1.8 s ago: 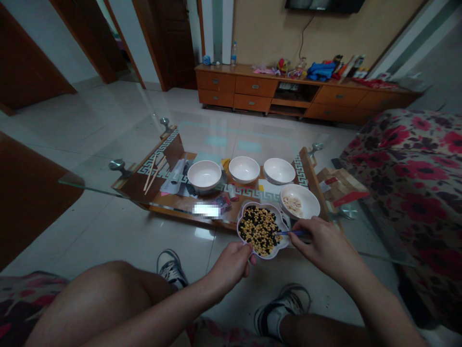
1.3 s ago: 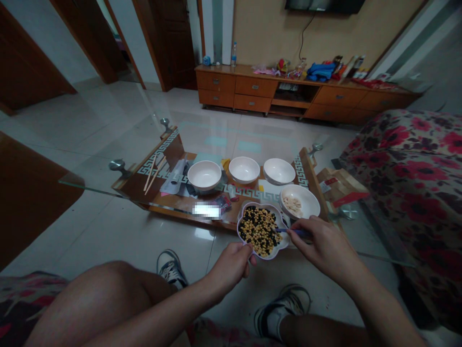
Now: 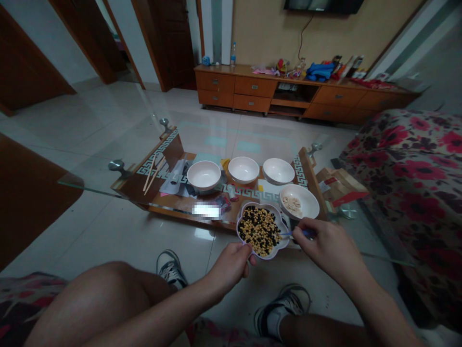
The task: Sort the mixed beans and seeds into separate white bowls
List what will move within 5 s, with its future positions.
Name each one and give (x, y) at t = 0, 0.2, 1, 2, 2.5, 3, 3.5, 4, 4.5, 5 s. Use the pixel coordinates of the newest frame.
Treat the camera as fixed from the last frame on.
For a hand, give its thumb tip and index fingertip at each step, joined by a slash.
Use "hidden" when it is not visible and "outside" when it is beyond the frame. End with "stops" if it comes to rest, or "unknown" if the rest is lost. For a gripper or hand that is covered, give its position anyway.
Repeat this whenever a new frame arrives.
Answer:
purple tweezers: (290, 234) (289, 235) (288, 234) (283, 234) (282, 224) (303, 209) (299, 214) (299, 212) stops
right hand: (296, 227)/(299, 237) (294, 229)/(298, 238) (291, 228)/(293, 237) (287, 232)/(289, 238) (287, 225)/(286, 228) (309, 214)/(310, 215) (303, 217)/(303, 219) (306, 215)/(307, 217) (304, 215)/(305, 217) (304, 213)/(304, 214)

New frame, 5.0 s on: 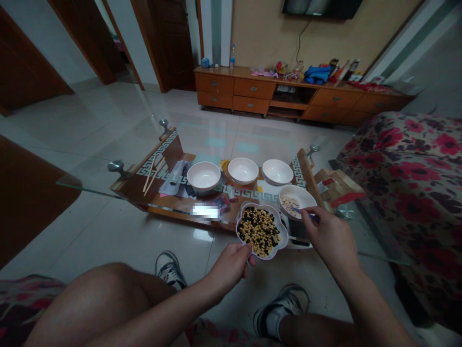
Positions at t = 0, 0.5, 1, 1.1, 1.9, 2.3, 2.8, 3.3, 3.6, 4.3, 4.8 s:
purple tweezers: (300, 211) (301, 207) (286, 213) (286, 214) (280, 217) (272, 222) (264, 232) (269, 244) (275, 240) (266, 233) (270, 243)
right hand: (302, 213)/(302, 214) (305, 208)/(306, 209) (292, 215)/(289, 216) (290, 216)/(288, 216) (281, 220)/(277, 220) (276, 224)/(270, 224) (275, 231)/(267, 233) (276, 237)/(272, 243) (275, 235)/(274, 243) (275, 227)/(270, 233) (273, 240)/(272, 244)

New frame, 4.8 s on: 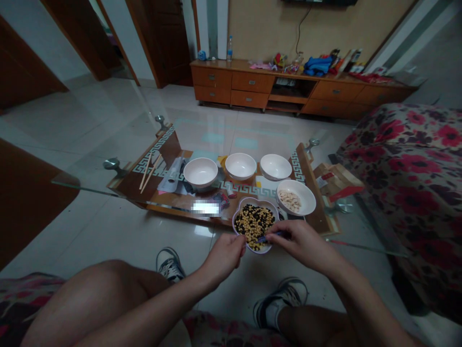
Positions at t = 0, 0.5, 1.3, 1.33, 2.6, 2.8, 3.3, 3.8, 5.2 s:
flower-shaped lilac scoop of mixed beans: (256, 225) (260, 228) (264, 231) (264, 231) (262, 230) (264, 230) (264, 230) (264, 231) (263, 226)
purple tweezers: (265, 238) (279, 240) (275, 219) (281, 219) (265, 231) (278, 223) (277, 222) (271, 218) (287, 213)
right hand: (268, 235)/(266, 239) (280, 234)/(279, 238) (285, 219)/(281, 220) (288, 218)/(285, 218) (274, 228)/(271, 229) (282, 222)/(281, 224) (281, 221)/(281, 223) (277, 220)/(276, 221) (293, 206)/(295, 212)

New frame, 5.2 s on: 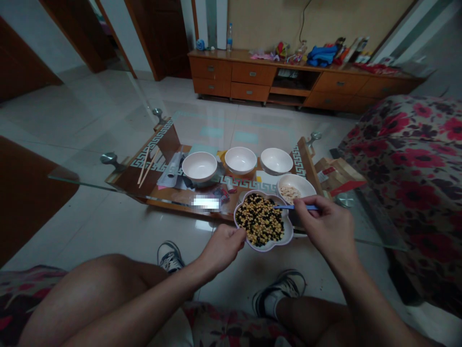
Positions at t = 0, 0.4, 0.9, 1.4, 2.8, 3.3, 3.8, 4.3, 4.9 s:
flower-shaped lilac scoop of mixed beans: (263, 220) (262, 217) (261, 217) (250, 205) (247, 196) stops
purple tweezers: (289, 206) (290, 201) (281, 206) (272, 202) (285, 192) (299, 187) (306, 164) (272, 170) (285, 188)
white bowl with pale seeds: (297, 188) (297, 188) (297, 188) (297, 188) (298, 188) (307, 182) (312, 163) stops
empty white bowl: (276, 161) (276, 161) (276, 161) (276, 161) (276, 161) (276, 161) (276, 161) (276, 160) (286, 182)
left hand: (245, 231)/(237, 249) (243, 229)/(235, 245) (243, 228)/(235, 244) (236, 216)/(232, 232) (248, 211)/(245, 225) (249, 215)/(247, 222) (246, 219)/(238, 217) (242, 219)/(237, 218) (242, 218)/(236, 216)
right hand: (295, 199)/(296, 206) (298, 199)/(297, 198) (288, 206)/(284, 204) (285, 210)/(274, 197) (283, 203)/(287, 198) (306, 200)/(302, 193) (310, 174)/(308, 169) (271, 179)/(274, 170) (287, 195)/(286, 197)

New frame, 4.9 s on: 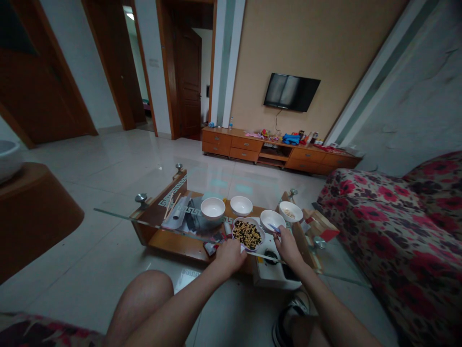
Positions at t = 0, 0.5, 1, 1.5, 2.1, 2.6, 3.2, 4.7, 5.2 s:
right hand: (275, 234)/(275, 235) (282, 239)/(281, 240) (279, 237)/(279, 235) (276, 237)/(276, 233) (273, 238)/(271, 235) (276, 240)/(273, 238) (274, 239)/(270, 238) (268, 234)/(265, 229) (267, 234)/(272, 233)

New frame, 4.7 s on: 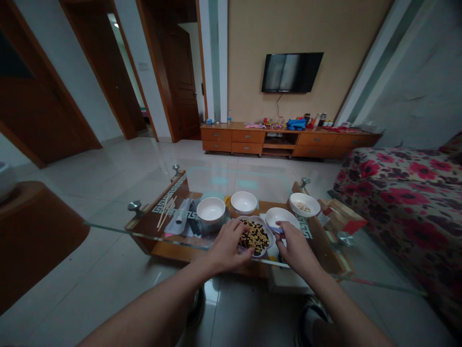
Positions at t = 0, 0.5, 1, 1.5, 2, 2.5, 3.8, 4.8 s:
purple tweezers: (276, 230) (293, 225) (289, 229) (271, 242) (267, 244) (267, 244) (262, 243) (261, 244)
empty white bowl: (211, 211) (211, 211) (211, 211) (211, 211) (218, 217) (220, 218) stops
right hand: (279, 236)/(275, 230) (278, 236)/(284, 235) (275, 239)/(281, 238) (263, 251)/(262, 245) (262, 255)/(263, 253) (264, 255)/(263, 251) (266, 246)/(266, 248) (264, 247)/(263, 247)

